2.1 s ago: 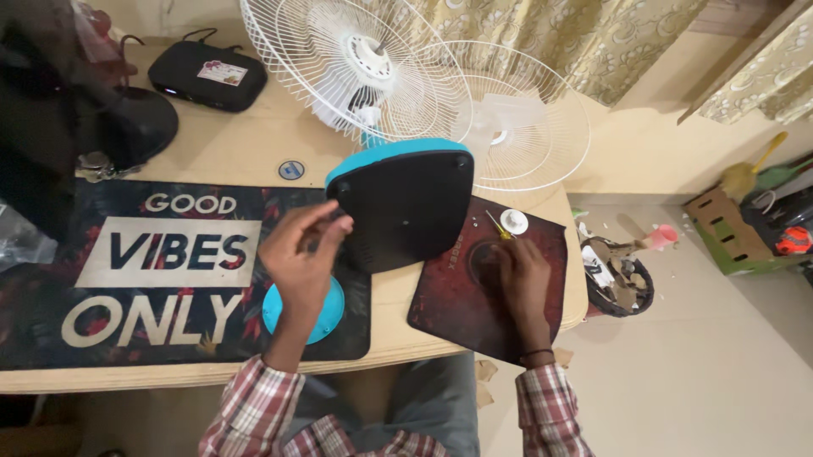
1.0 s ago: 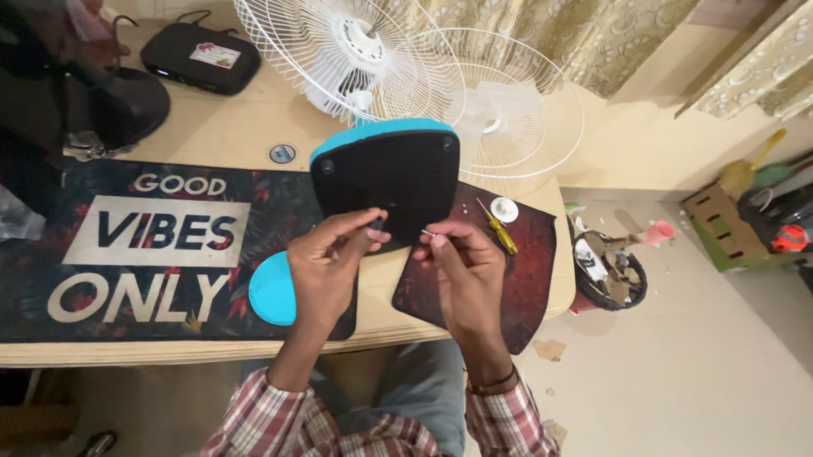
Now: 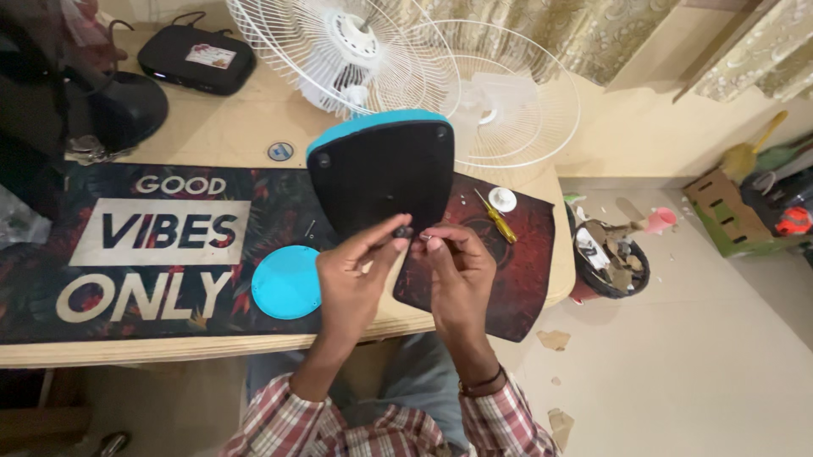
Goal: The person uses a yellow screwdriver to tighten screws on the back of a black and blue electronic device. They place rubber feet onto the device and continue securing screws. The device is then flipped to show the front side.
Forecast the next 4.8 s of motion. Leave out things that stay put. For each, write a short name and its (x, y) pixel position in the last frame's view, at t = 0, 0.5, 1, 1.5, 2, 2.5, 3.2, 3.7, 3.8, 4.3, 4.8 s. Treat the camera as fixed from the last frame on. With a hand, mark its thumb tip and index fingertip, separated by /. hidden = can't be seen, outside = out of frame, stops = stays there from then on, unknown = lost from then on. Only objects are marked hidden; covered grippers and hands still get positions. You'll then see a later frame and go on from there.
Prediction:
small black rubber foot: (403, 232) (398, 230) (407, 232) (407, 235) (409, 236) (406, 241) (417, 248) (398, 264) (398, 267) (401, 261) (408, 268)
small silver screw: (423, 237) (445, 235) (414, 239) (410, 240) hidden hidden hidden hidden hidden hidden hidden
left hand: (402, 244)/(399, 217) (398, 239)/(391, 220) (405, 245)/(401, 223) (405, 247)/(404, 226) (408, 248)/(407, 229) (395, 249)/(402, 234) (406, 243)/(411, 238) (391, 260)/(395, 264) (390, 266)/(392, 268) (395, 260)/(396, 266) (398, 264)/(399, 270)
right hand: (434, 240)/(430, 233) (455, 245)/(454, 237) (423, 245)/(419, 237) (417, 246)/(418, 239) (415, 243)/(428, 226) (411, 245)/(410, 234) (424, 250)/(421, 242) (410, 264)/(401, 255) (407, 266)/(400, 257) (412, 268)/(413, 246) (409, 278)/(408, 261)

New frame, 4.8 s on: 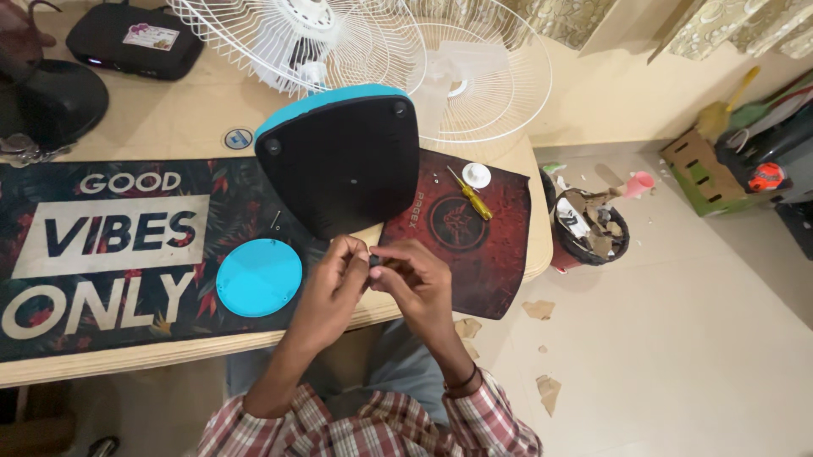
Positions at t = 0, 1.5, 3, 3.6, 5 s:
table fan with black and blue base: (340, 143) (340, 143) (337, 151) (324, 113) (337, 51)
small black rubber foot: (375, 260) (384, 248) (404, 234) (420, 232) (307, 180)
left hand: (364, 257)/(366, 262) (339, 251)/(343, 244) (319, 191)/(311, 174) (298, 150)/(294, 132) (297, 75)/(306, 79)
right hand: (377, 270)/(374, 252) (386, 255)/(387, 239) (412, 239)/(411, 237) (426, 237)/(428, 235) (319, 193)/(317, 182)

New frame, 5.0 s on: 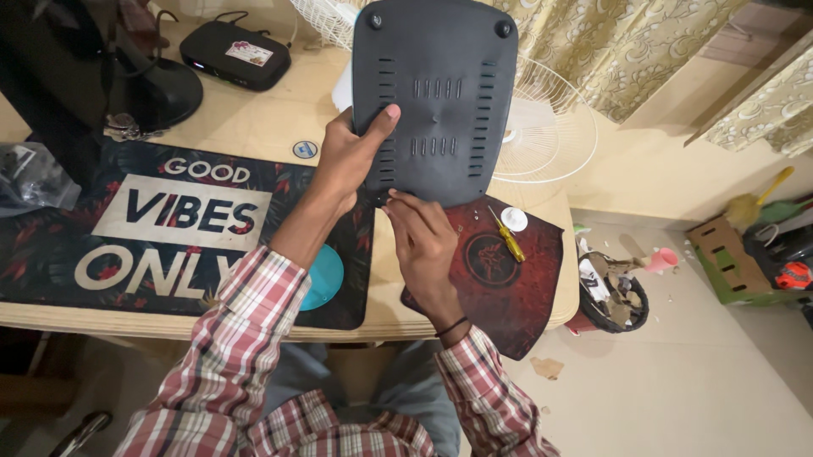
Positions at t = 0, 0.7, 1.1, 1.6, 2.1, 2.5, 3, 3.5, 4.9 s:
table fan with black and blue base: (429, 96) (428, 96) (426, 93) (424, 88) (422, 84) (423, 100) (425, 116) (424, 107) (420, 105)
small silver screw: hidden hidden hidden (381, 194) (376, 186) (379, 200) (377, 212) (377, 205) (375, 205)
yellow screwdriver: (508, 236) (508, 236) (508, 236) (508, 236) (508, 236) (514, 248) (533, 256) (488, 245) (398, 232)
left hand: (393, 111)/(396, 115) (390, 110)/(395, 116) (389, 107)/(392, 111) (387, 100)/(393, 104) (381, 91)/(379, 94) (384, 108)/(383, 111) (384, 125)/(385, 121) (385, 117)/(387, 113) (382, 115)/(387, 123)
right hand: (389, 210)/(391, 200) (387, 215)/(383, 200) (380, 210)/(380, 203) (392, 212)/(390, 194) (517, 248)/(522, 238) (513, 270)/(526, 260) (542, 270)/(549, 256) (497, 259)/(504, 247) (414, 253)/(419, 236)

